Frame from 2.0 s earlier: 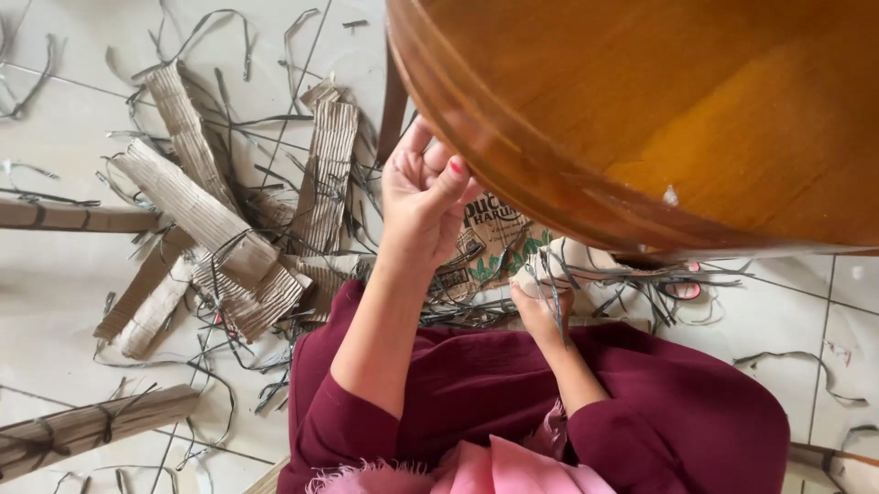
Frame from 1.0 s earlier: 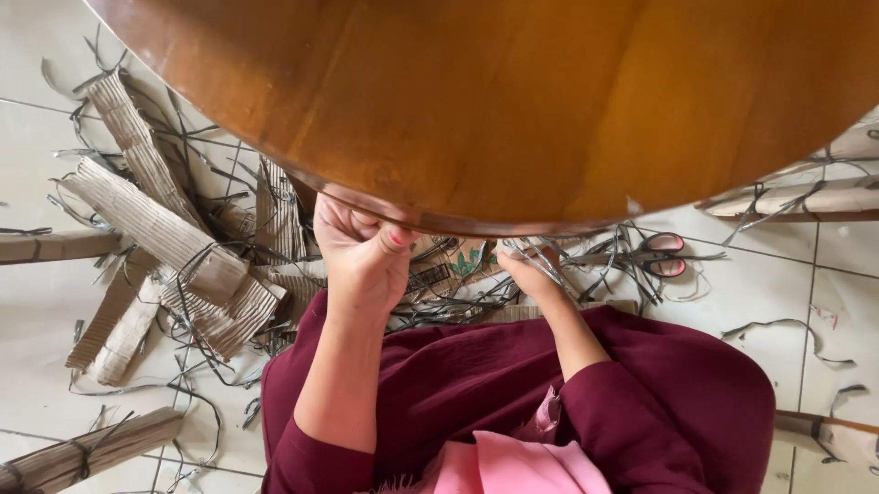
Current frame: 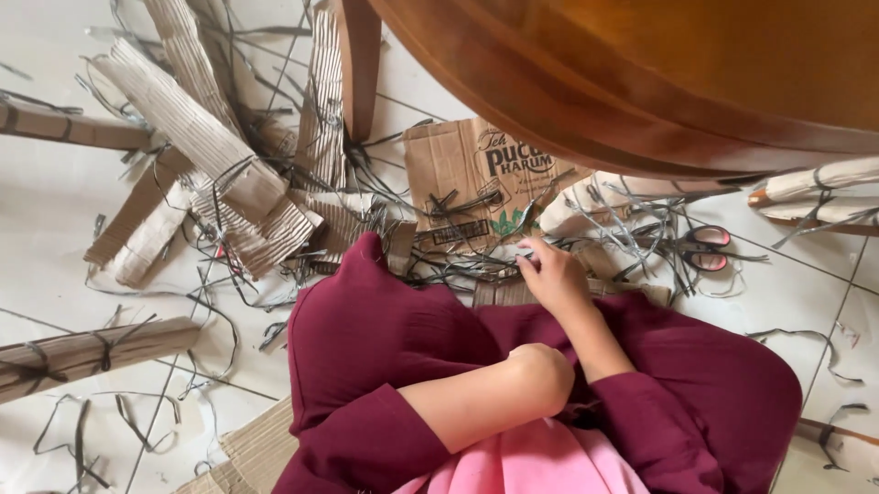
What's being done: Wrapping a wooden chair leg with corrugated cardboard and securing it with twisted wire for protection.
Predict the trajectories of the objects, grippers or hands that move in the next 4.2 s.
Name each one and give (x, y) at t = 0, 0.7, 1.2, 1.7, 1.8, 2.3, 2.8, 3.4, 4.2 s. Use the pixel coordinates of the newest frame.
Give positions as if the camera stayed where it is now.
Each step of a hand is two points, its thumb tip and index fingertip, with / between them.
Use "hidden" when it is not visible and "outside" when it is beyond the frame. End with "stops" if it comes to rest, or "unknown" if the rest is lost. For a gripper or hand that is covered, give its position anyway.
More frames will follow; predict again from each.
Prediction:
grey tying string: (519, 255) (499, 257) (542, 257) (572, 251) (576, 255) (574, 251) (595, 230) (560, 235) (569, 252)
left hand: (544, 399)/(539, 391) (534, 392)/(527, 385) (519, 251)/(517, 185) (531, 261)/(552, 250) (540, 268)/(558, 254) (568, 312)/(580, 246) (525, 228)/(533, 206) (526, 229)/(522, 223) (559, 266)/(557, 263)
right hand: (522, 260)/(522, 245) (502, 250)/(506, 249) (562, 265)/(564, 265) (601, 281)/(604, 264) (591, 273)/(592, 259) (569, 264)/(568, 244) (672, 218)/(670, 214) (579, 221)/(583, 213) (576, 260)/(577, 259)

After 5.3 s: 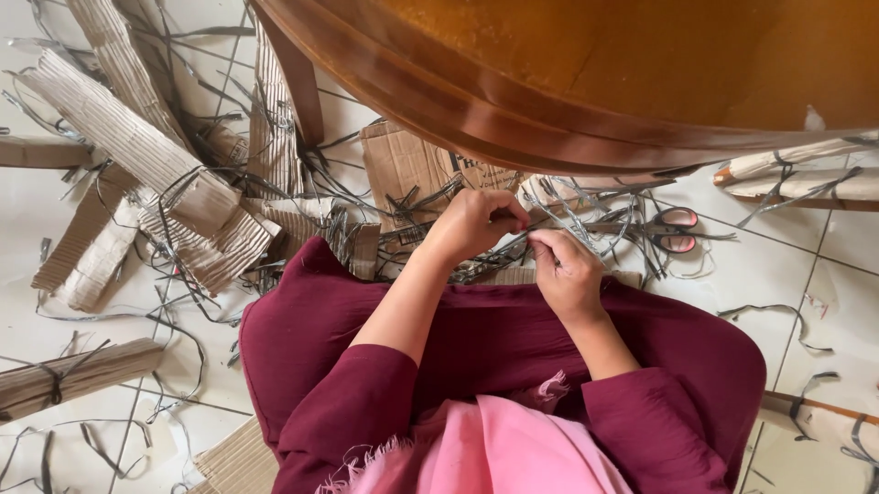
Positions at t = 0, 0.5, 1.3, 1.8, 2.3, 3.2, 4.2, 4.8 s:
grey tying string: (529, 228) (521, 221) (509, 227) (526, 214) (529, 210) (527, 217) (520, 229) (522, 220)
left hand: (520, 229)/(524, 223) (517, 207)/(519, 204) (485, 213)/(495, 227) (477, 180)/(490, 192) (481, 175)/(493, 188) (514, 215)/(514, 208) (526, 220)/(526, 217) (522, 220)/(522, 219)
right hand: (529, 234)/(526, 236) (525, 234)/(518, 226) (519, 236)/(515, 226) (551, 236)/(547, 236) (559, 221)/(553, 223) (545, 242)/(541, 238) (509, 252)/(508, 245) (525, 229)/(520, 224)

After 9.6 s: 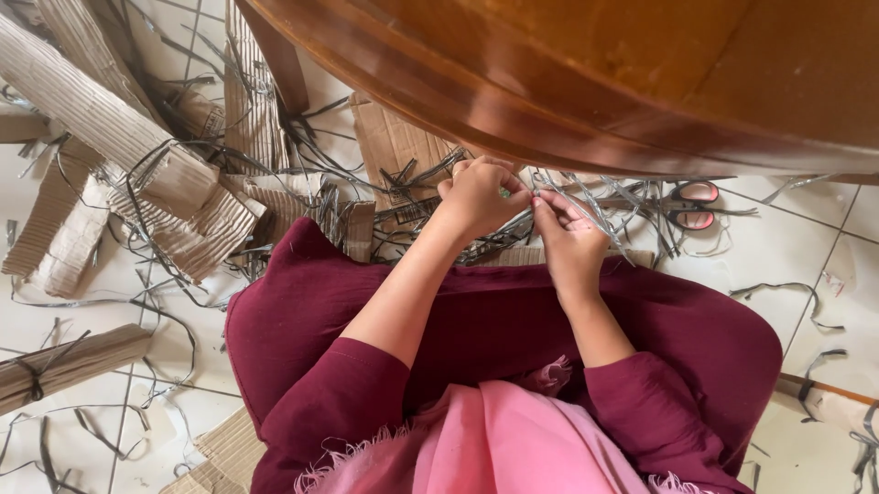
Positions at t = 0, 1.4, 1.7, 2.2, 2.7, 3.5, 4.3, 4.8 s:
grey tying string: (534, 193) (536, 187) (531, 195) (522, 169) stops
left hand: (530, 196)/(523, 197) (516, 169)/(506, 178) (504, 192)/(499, 168) (430, 302)/(427, 303) (432, 312)/(415, 292) (421, 276)/(402, 273) (446, 314)/(438, 298) (448, 319)/(450, 299)
right hand: (537, 209)/(538, 197) (551, 208)/(556, 201) (552, 207)/(561, 197) (512, 256)/(511, 238) (490, 231)/(491, 230) (614, 211)/(608, 207) (476, 257)/(472, 250) (394, 220)/(404, 205)

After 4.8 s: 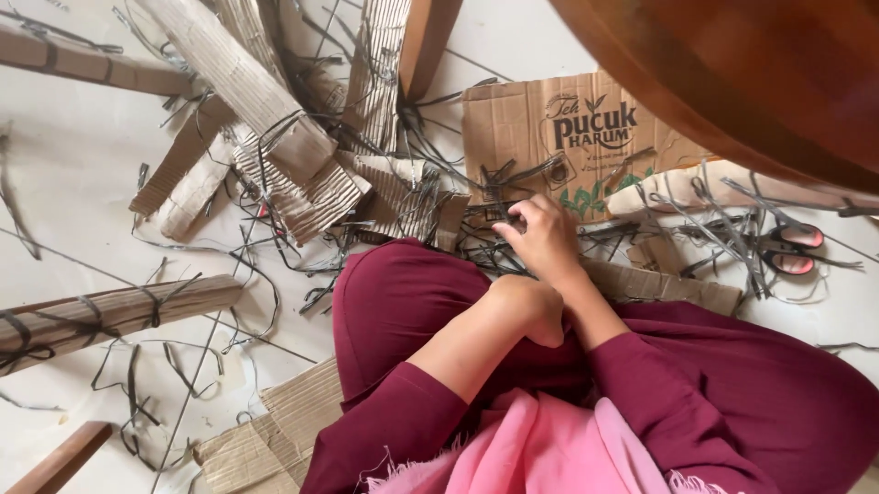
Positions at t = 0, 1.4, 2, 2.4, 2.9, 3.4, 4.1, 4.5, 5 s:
grey tying string: (505, 220) (645, 234) (712, 247) (699, 223) (675, 216) (670, 224) (652, 241) (658, 258) (663, 270)
left hand: (549, 340)/(546, 317) (631, 208)/(620, 209) (591, 208)/(591, 202) (613, 189)/(624, 161) (639, 214)/(653, 198) (634, 212)/(635, 201) (618, 250)/(621, 250) (643, 267)/(649, 263) (669, 262)/(672, 262)
right hand: (500, 226)/(513, 214) (677, 291)/(691, 254) (803, 268)/(785, 268) (786, 202)/(772, 207) (701, 215)/(702, 222) (703, 243)/(697, 249) (677, 253)/(670, 254) (677, 280)/(664, 271) (668, 312)/(661, 313)

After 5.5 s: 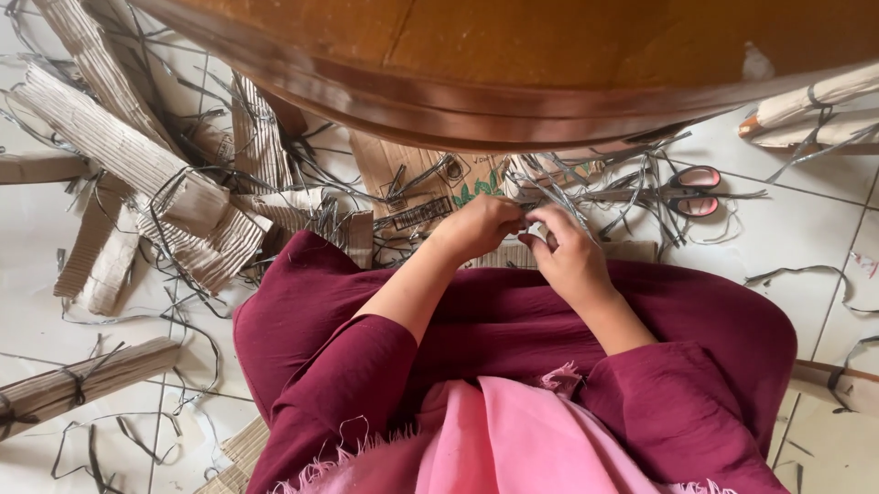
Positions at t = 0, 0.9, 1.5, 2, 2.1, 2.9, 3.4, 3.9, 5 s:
grey tying string: (529, 224) (518, 208) (501, 213) (527, 194) (528, 192) (534, 197) (540, 189) (532, 212) (524, 212)
left hand: (521, 225)/(518, 233) (506, 205)/(504, 205) (500, 224)/(492, 238) (487, 166)/(497, 188) (488, 164)/(499, 185) (512, 195)/(513, 194) (510, 191)/(513, 191) (516, 200)/(517, 191) (527, 201)/(518, 193)
right hand: (521, 240)/(526, 218) (514, 221)/(515, 218) (508, 221)/(508, 212) (556, 211)/(558, 207) (557, 211)/(559, 206) (554, 223)/(554, 219) (568, 202)/(569, 202) (539, 235)/(539, 228) (512, 233)/(512, 227)

